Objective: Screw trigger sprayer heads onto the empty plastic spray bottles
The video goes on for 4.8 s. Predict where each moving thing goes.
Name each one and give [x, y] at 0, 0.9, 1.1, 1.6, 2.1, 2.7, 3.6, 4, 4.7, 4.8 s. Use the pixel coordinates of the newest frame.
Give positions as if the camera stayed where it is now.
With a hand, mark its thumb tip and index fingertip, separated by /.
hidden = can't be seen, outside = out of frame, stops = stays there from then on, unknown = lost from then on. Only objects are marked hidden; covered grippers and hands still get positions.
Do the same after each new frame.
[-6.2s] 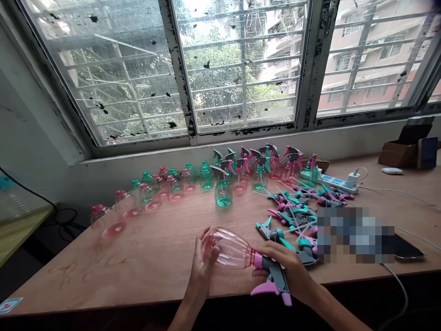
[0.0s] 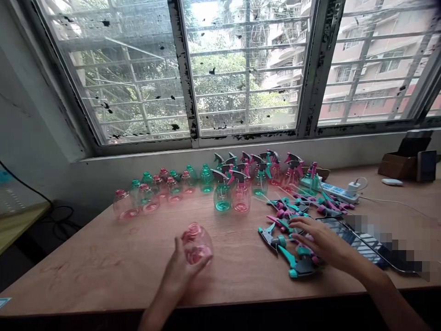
translucent pink ribbed bottle: [197, 245] [224, 252] [222, 250] [235, 258] [234, 252] [232, 251] [234, 253] stops
pink and gray trigger sprayer head: hidden [295, 206] [323, 239] [293, 256] [276, 248] [273, 263] [280, 253] [281, 251] [280, 245] [280, 246]
left hand: [215, 253]/[197, 234] [234, 266]/[214, 237] [228, 262]/[213, 234] [235, 272]/[229, 239] [239, 272]/[229, 236] [227, 256]/[220, 232] [232, 270]/[218, 230] [232, 270]/[217, 232] [232, 272]/[215, 231] [231, 274]/[212, 231]
right hand: [291, 234]/[285, 228] [291, 200]/[284, 193] [319, 223]/[311, 212] [280, 250]/[268, 242] [270, 248]/[261, 237] [257, 268]/[258, 256] [261, 256]/[260, 254] [263, 251]/[264, 266] [264, 247]/[265, 264] [263, 248]/[264, 261]

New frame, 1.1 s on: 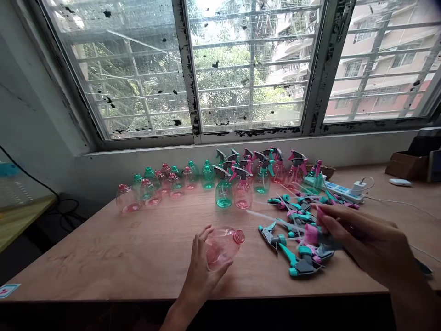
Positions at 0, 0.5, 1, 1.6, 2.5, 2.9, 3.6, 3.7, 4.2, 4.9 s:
translucent pink ribbed bottle: [223, 246] [235, 254] [234, 249] [232, 247] [234, 249] [236, 249] [238, 247] [237, 248] stops
pink and gray trigger sprayer head: [325, 238] [294, 255] [277, 246] [273, 261] [281, 251] [281, 249] [281, 242] [281, 244] stops
left hand: [228, 258]/[214, 230] [234, 268]/[229, 236] [238, 268]/[230, 233] [227, 252]/[221, 229] [232, 266]/[219, 227] [232, 266]/[217, 228] [231, 268]/[216, 227] [230, 270]/[212, 227] [235, 275]/[215, 226] [233, 272]/[219, 230]
right hand: [322, 222]/[314, 211] [281, 248]/[269, 240] [270, 246]/[261, 235] [257, 265]/[258, 253] [261, 253]/[260, 251] [263, 248]/[264, 263] [264, 245]/[265, 261] [263, 245]/[264, 258] [265, 248]/[266, 263] [264, 249]/[260, 251]

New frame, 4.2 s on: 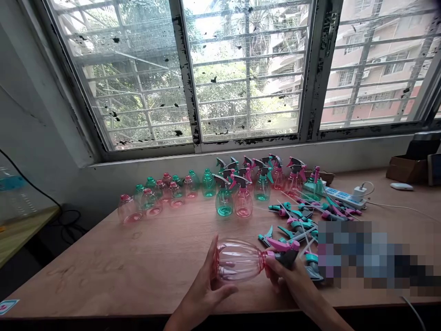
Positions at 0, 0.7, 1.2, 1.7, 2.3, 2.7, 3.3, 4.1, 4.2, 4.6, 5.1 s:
left hand: [237, 286]/[216, 235] [235, 283]/[221, 239] [232, 283]/[221, 239] [234, 279]/[223, 239] [236, 278]/[218, 235] [231, 278]/[217, 237] stops
right hand: [266, 257]/[269, 273] [266, 258]/[262, 260] [266, 258]/[265, 265] [264, 260]/[264, 270] [264, 260]/[263, 265] [265, 258]/[262, 255] [266, 255]/[266, 263] [266, 257]/[264, 259] [265, 258]/[262, 257] [265, 260]/[262, 258] [263, 261]/[259, 255]

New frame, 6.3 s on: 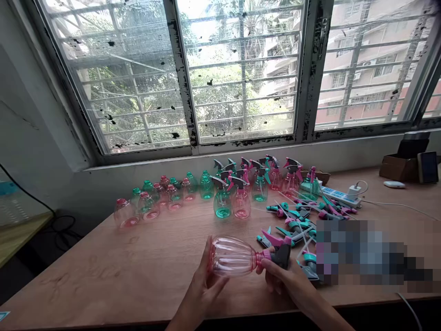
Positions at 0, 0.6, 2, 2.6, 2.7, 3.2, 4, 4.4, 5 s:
left hand: [229, 275]/[210, 236] [230, 280]/[215, 239] [231, 285]/[217, 241] [231, 281]/[212, 239] [231, 284]/[212, 239] [233, 287]/[214, 239] [231, 280]/[210, 238] stops

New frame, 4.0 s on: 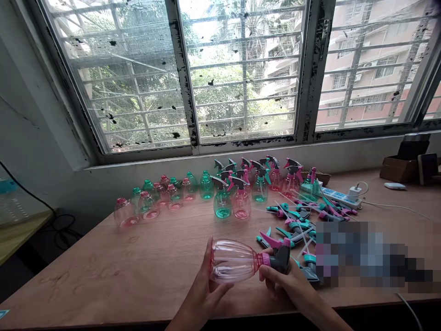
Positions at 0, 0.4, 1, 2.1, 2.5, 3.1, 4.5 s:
left hand: [230, 281]/[210, 238] [230, 281]/[212, 240] [230, 282]/[211, 238] [232, 284]/[217, 240] [231, 280]/[216, 237] [232, 281]/[219, 241] [230, 283]/[220, 242]

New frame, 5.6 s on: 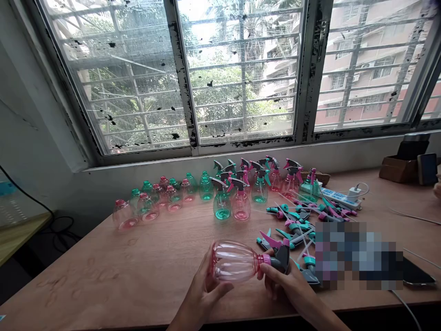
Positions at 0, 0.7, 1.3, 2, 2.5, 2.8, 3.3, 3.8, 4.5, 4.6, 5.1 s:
right hand: [262, 263]/[264, 261] [261, 267]/[261, 263] [259, 267]/[260, 266] [258, 269]/[259, 262] [259, 268]/[260, 261] [259, 265]/[261, 261] [259, 267]/[259, 264] [261, 264]/[262, 260] [259, 269]/[258, 261] [260, 268]/[259, 262] [263, 260]/[265, 281]

